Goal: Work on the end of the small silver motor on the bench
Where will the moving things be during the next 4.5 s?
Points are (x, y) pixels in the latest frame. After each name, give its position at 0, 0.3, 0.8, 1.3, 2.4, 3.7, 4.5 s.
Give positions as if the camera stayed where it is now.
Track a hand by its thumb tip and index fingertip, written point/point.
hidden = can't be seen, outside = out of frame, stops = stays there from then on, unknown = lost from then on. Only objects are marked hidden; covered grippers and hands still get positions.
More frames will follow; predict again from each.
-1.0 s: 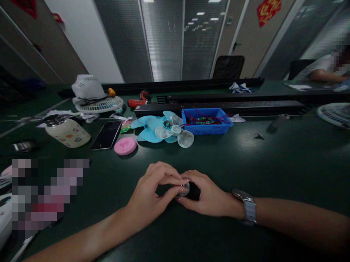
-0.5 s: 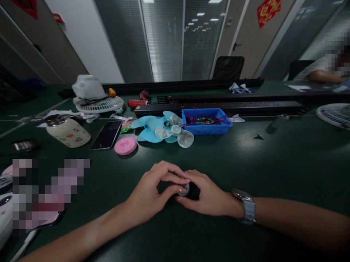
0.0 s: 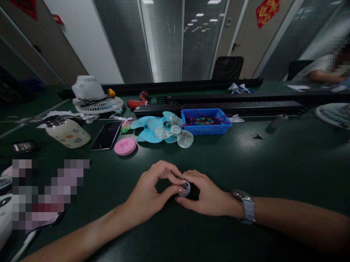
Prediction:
left hand: (181, 186)/(183, 182) (181, 186)/(187, 184) (170, 172)/(170, 167) (168, 172)/(173, 167) (168, 175)/(170, 170) (166, 173)/(170, 170) (168, 174)/(172, 167)
right hand: (178, 202)/(179, 191) (178, 201)/(179, 191) (178, 202)/(174, 188) (178, 202)/(173, 188) (179, 203)/(174, 180) stops

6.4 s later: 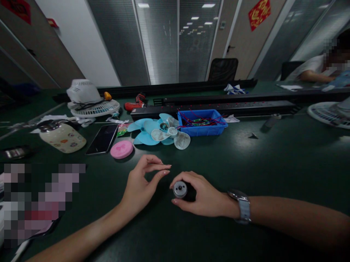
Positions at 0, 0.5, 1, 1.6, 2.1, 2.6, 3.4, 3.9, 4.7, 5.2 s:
left hand: (166, 170)/(161, 164) (165, 176)/(169, 171) (166, 176)/(165, 171) (179, 188)/(180, 183) (179, 189)/(180, 184) (178, 187)/(176, 175) (165, 174)/(161, 170) (181, 189)/(179, 184) (180, 191)/(176, 184) (166, 173)/(162, 168)
right hand: (176, 205)/(172, 188) (176, 205)/(172, 185) (175, 204)/(176, 188) (176, 203)/(179, 190) (176, 203)/(178, 191) (176, 202)/(179, 191) (176, 206)/(177, 190) (176, 206)/(182, 191) (176, 205)/(182, 191) (175, 207)/(176, 190)

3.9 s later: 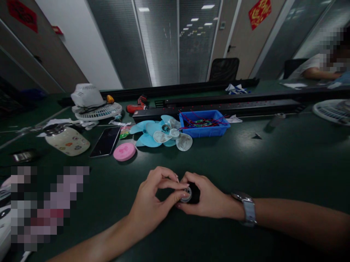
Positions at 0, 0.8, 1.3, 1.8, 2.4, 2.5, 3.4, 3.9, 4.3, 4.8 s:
left hand: (184, 191)/(182, 186) (183, 194)/(179, 187) (168, 175)/(164, 170) (171, 179)/(166, 176) (182, 190)/(182, 184) (182, 192)/(184, 187) (183, 194)/(179, 193) (172, 176)/(164, 169) (171, 177)/(162, 173) (180, 192)/(175, 192)

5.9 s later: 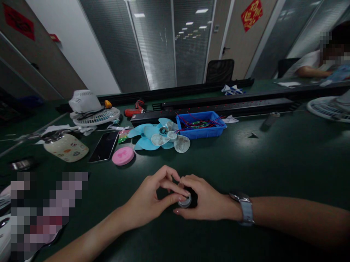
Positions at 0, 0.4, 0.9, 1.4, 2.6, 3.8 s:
left hand: (184, 196)/(179, 183) (183, 197)/(177, 194) (166, 173)/(158, 172) (164, 172)/(159, 173) (180, 194)/(180, 194) (175, 192)/(170, 197)
right hand: (176, 215)/(183, 199) (179, 213)/(182, 197) (177, 215)/(178, 197) (177, 215)/(177, 197) (178, 214)/(179, 202) (177, 224)/(182, 197)

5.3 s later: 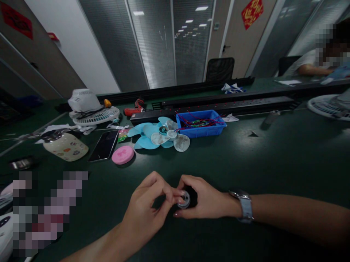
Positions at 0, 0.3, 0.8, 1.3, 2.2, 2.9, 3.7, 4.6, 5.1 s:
left hand: (172, 193)/(171, 204) (171, 192)/(171, 201) (176, 195)/(179, 199) (172, 193)/(178, 199) (172, 195)/(178, 201) (175, 195)/(178, 199) (165, 179)/(164, 179) (171, 196)/(173, 214) (168, 197)/(173, 209)
right hand: (177, 222)/(181, 197) (176, 222)/(181, 197) (177, 221)/(181, 197) (177, 219)/(172, 200) (179, 228)/(176, 204) (178, 223)/(179, 200) (178, 221)/(173, 198) (176, 220)/(177, 200) (177, 221)/(177, 200)

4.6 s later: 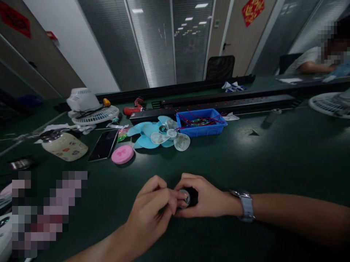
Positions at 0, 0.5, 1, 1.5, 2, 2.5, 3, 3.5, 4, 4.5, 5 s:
left hand: (171, 196)/(174, 214) (168, 197)/(174, 209) (171, 196)/(175, 207) (172, 195)/(178, 202) (173, 196)/(178, 203) (171, 199)/(181, 210) (171, 202)/(181, 213) (171, 201)/(181, 214) (171, 202)/(180, 214) (171, 201)/(180, 214) (174, 196)/(178, 205)
right hand: (177, 220)/(177, 200) (177, 221)/(177, 200) (177, 220)/(178, 199) (177, 220)/(181, 199) (177, 220)/(182, 201) (178, 219)/(181, 199) (179, 216)/(183, 200) (179, 214)/(185, 201) (180, 213)/(185, 201) (180, 215)/(185, 201) (177, 217)/(183, 202)

